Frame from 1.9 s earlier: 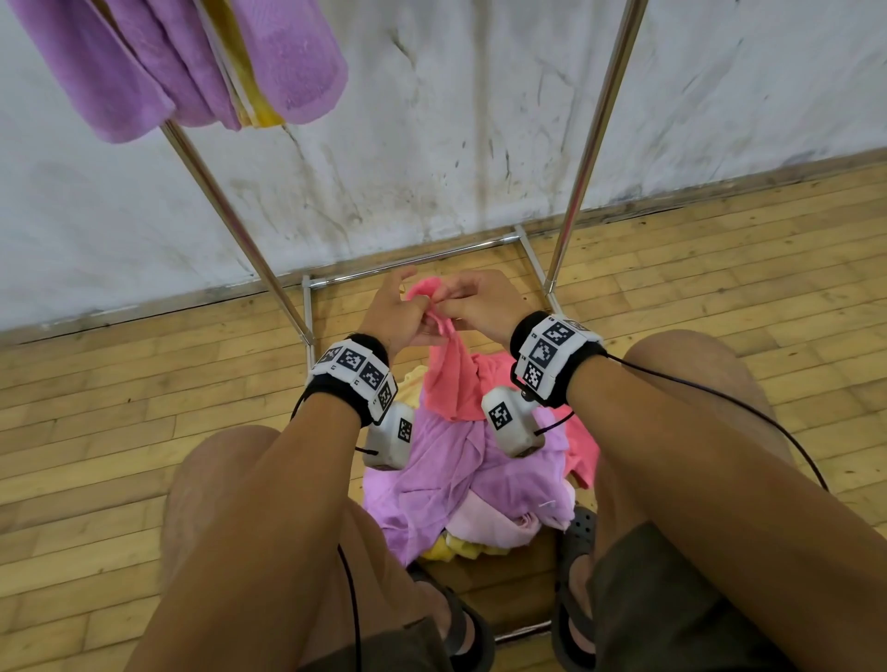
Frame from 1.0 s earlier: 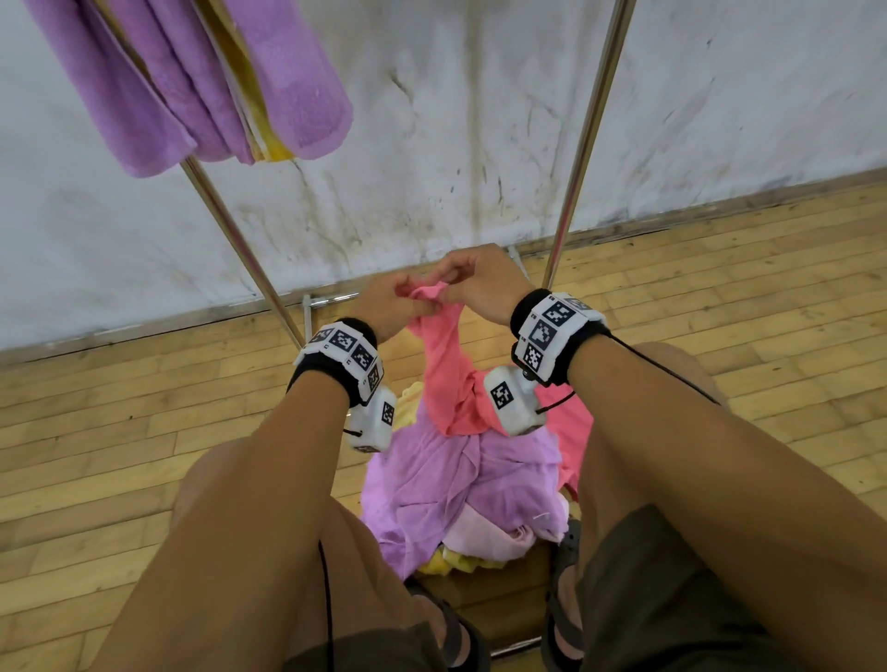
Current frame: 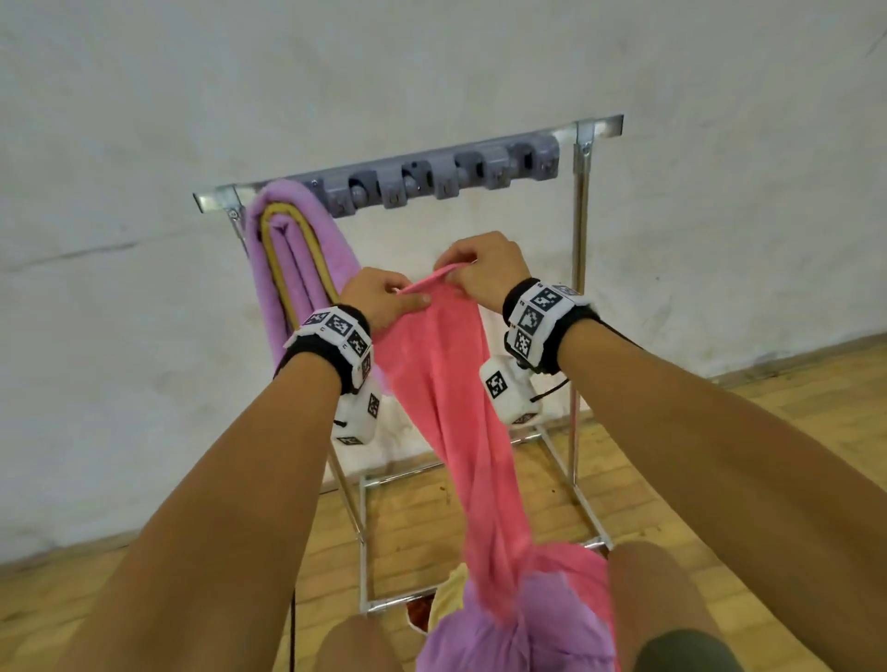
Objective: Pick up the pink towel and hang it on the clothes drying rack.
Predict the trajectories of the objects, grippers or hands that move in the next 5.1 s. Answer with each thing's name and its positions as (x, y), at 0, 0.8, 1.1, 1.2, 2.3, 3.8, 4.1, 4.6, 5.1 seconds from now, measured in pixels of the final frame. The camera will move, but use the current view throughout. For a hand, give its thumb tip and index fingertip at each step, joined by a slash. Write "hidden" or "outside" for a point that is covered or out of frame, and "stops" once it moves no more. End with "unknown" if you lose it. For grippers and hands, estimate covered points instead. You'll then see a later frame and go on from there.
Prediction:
pink towel: (471, 436) (426, 366) (453, 368) (455, 374) (449, 357) (442, 361) (452, 355) (421, 322) (423, 340)
left hand: (432, 298)/(423, 303) (381, 213)/(391, 211) (382, 218)/(390, 221) (377, 221)/(390, 220) (387, 211)/(398, 202) (382, 196)/(376, 179) (379, 189)/(377, 200) (377, 193)/(362, 184) (368, 192)/(355, 170)
right hand: (457, 277)/(436, 274) (425, 222)/(409, 209) (382, 241)/(400, 242) (399, 238)/(418, 243) (414, 205)/(411, 178) (399, 222)/(394, 226) (391, 219)/(397, 217) (403, 229)/(399, 215) (397, 221)/(393, 217)

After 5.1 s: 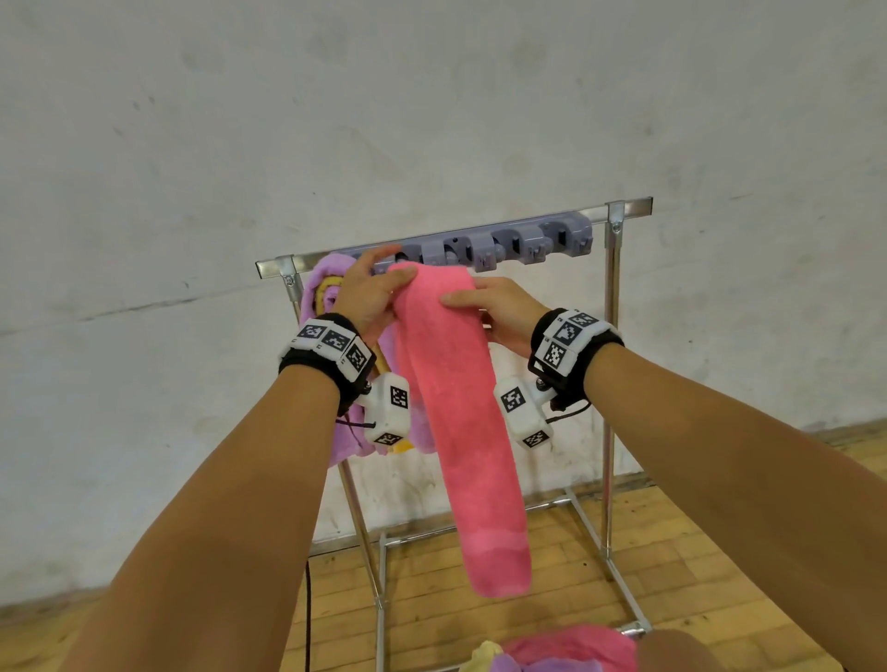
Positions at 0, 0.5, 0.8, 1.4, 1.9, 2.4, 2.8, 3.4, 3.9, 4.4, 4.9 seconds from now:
pink towel: (462, 409) (465, 379) (469, 379) (451, 379) (436, 384) (428, 323) (413, 333) (404, 349) (404, 361) (423, 371) (425, 442)
left hand: (417, 271)/(405, 251) (420, 264)/(417, 252) (439, 286)/(437, 257) (406, 306)/(422, 289) (395, 269)/(402, 277) (350, 258)/(357, 245) (382, 240)/(373, 240) (368, 237)/(364, 238) (389, 261)/(370, 269) (404, 271)/(399, 262) (445, 363)/(455, 352)
right hand: (442, 298)/(438, 293) (446, 285)/(442, 276) (449, 270)/(447, 262) (430, 266)/(438, 261) (416, 303)/(436, 285) (410, 251)/(415, 246) (391, 238)/(376, 231) (387, 231)/(371, 227) (392, 272)/(373, 272) (400, 278)/(395, 262) (458, 362)/(452, 350)

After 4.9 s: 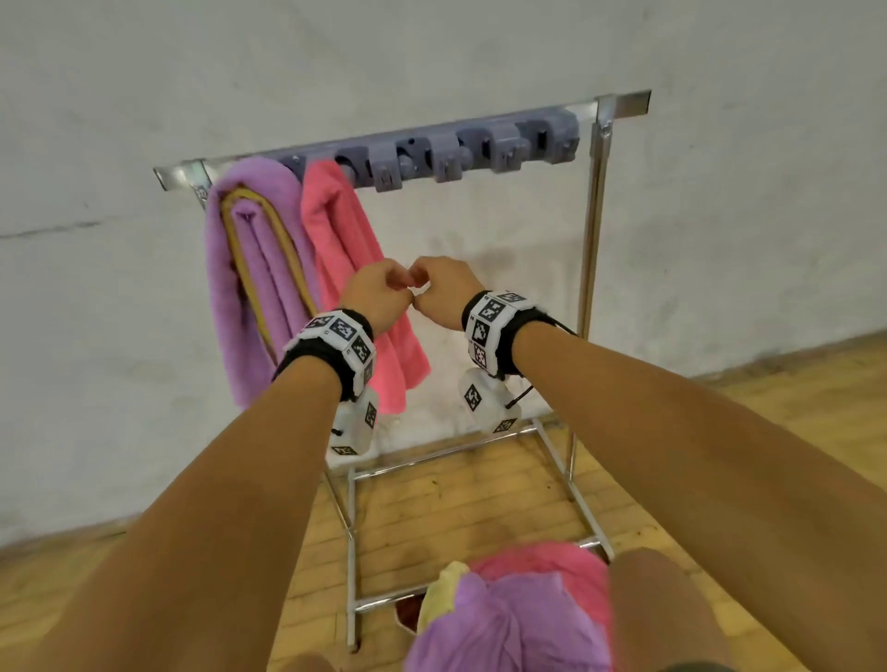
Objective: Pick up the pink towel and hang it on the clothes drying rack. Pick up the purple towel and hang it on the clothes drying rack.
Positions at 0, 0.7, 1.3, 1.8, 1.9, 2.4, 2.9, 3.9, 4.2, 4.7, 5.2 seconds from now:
purple towel: (468, 630) (468, 630) (468, 630) (472, 585) (470, 580) (463, 559) (475, 610) (483, 576) (488, 596) stops
left hand: (401, 295)/(413, 282) (470, 524)/(474, 521) (479, 616)/(481, 623) (485, 637)/(490, 634) (486, 628)/(482, 627) (469, 546)/(466, 561) (457, 496)/(461, 484) (466, 490)/(450, 471) (479, 521)/(469, 461) (449, 489)/(462, 487) (471, 497)/(474, 499)
right hand: (417, 293)/(409, 279) (476, 526)/(474, 518) (489, 610)/(487, 609) (487, 629)/(488, 626) (485, 624)/(483, 615) (464, 543)/(467, 543) (463, 521)/(467, 498) (482, 489)/(478, 488) (475, 489)/(469, 485) (472, 525)/(474, 512) (475, 499)/(473, 481)

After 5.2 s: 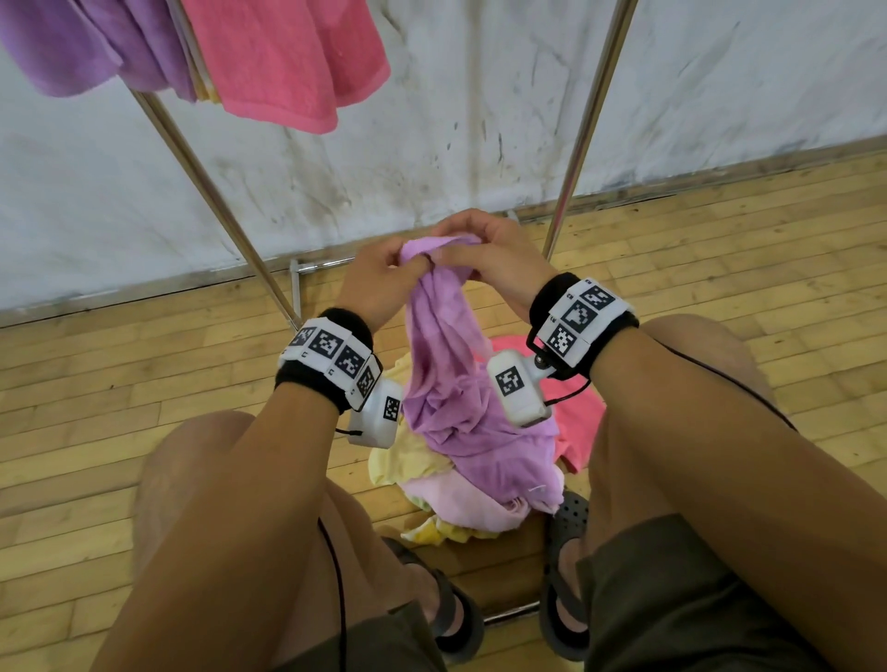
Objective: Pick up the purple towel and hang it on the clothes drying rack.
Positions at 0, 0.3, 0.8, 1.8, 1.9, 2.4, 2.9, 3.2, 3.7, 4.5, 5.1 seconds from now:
left hand: (432, 261)/(436, 262) (422, 243)/(423, 253) (441, 276)/(455, 279) (453, 271)/(459, 259) (449, 263)/(451, 255) (424, 270)/(410, 250) (439, 264)/(448, 278) (441, 270)/(446, 284) (436, 283)/(444, 282) (424, 267)/(432, 272) (430, 278)/(427, 261)
right hand: (437, 260)/(435, 239) (441, 268)/(434, 256) (438, 250)/(434, 245) (438, 249)/(435, 247) (443, 265)/(440, 266) (462, 247)/(454, 258) (474, 236)/(459, 246) (480, 235)/(465, 242) (479, 237)/(465, 242) (441, 277)/(444, 261) (440, 271)/(438, 266)

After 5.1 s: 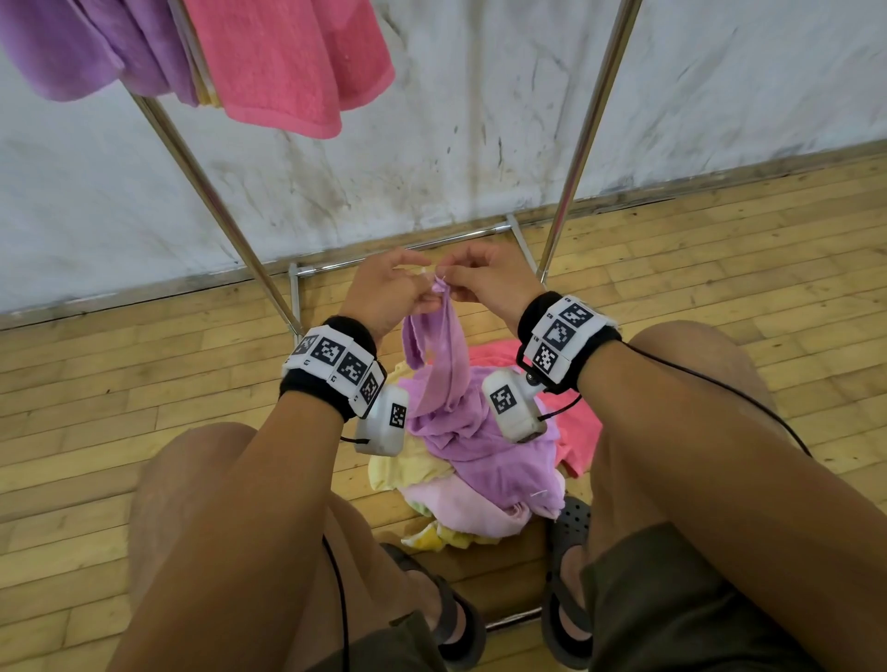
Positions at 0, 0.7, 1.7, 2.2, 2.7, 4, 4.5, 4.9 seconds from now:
purple towel: (441, 367) (440, 359) (448, 123) outside outside outside outside outside
left hand: (434, 283)/(430, 266) (439, 282)/(447, 264) outside outside outside unknown
right hand: (443, 276)/(442, 272) (443, 257)/(450, 245) outside unknown

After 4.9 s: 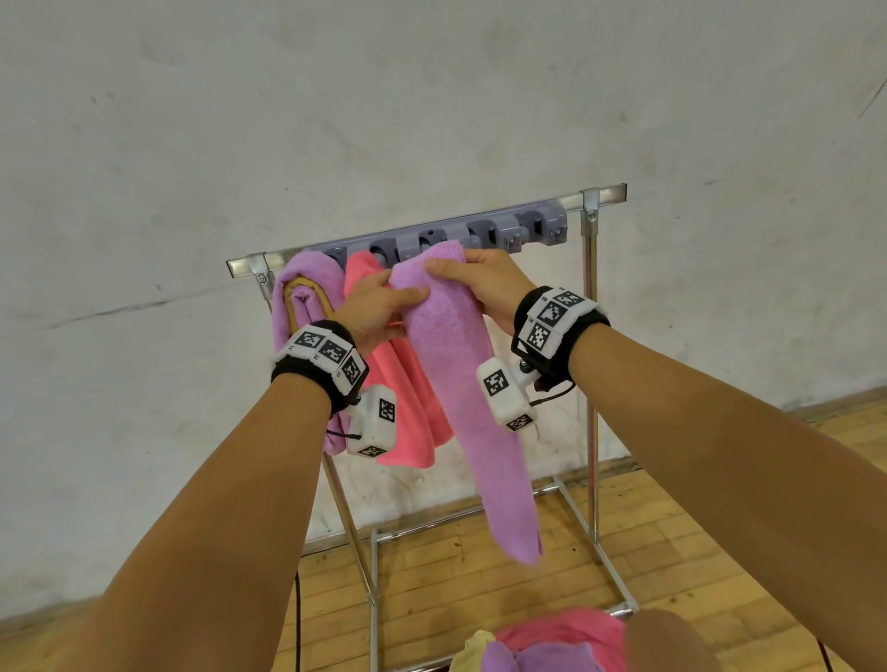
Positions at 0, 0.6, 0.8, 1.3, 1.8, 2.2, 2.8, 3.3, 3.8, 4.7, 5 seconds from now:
purple towel: (464, 388) (460, 371) (456, 370) (440, 369) (426, 361) (402, 365) (352, 331) (354, 347) (359, 359) (413, 361) (413, 361)
left hand: (429, 289)/(427, 279) (424, 285)/(424, 276) (406, 267)/(395, 255) (399, 273)/(390, 247) (370, 304)/(389, 278) (349, 256)/(353, 261) (327, 243)/(325, 237) (330, 264)/(330, 255) (342, 284)/(341, 287) (421, 323)/(430, 307) (446, 374)/(456, 359)
right hand: (427, 264)/(428, 265) (428, 255)/(424, 256) (429, 262)/(419, 273) (410, 281)/(407, 283) (416, 261)/(409, 259) (383, 253)/(400, 243) (377, 241)/(377, 231) (382, 252)/(372, 241) (379, 292)/(376, 269) (445, 318)/(438, 303) (472, 371)/(465, 357)

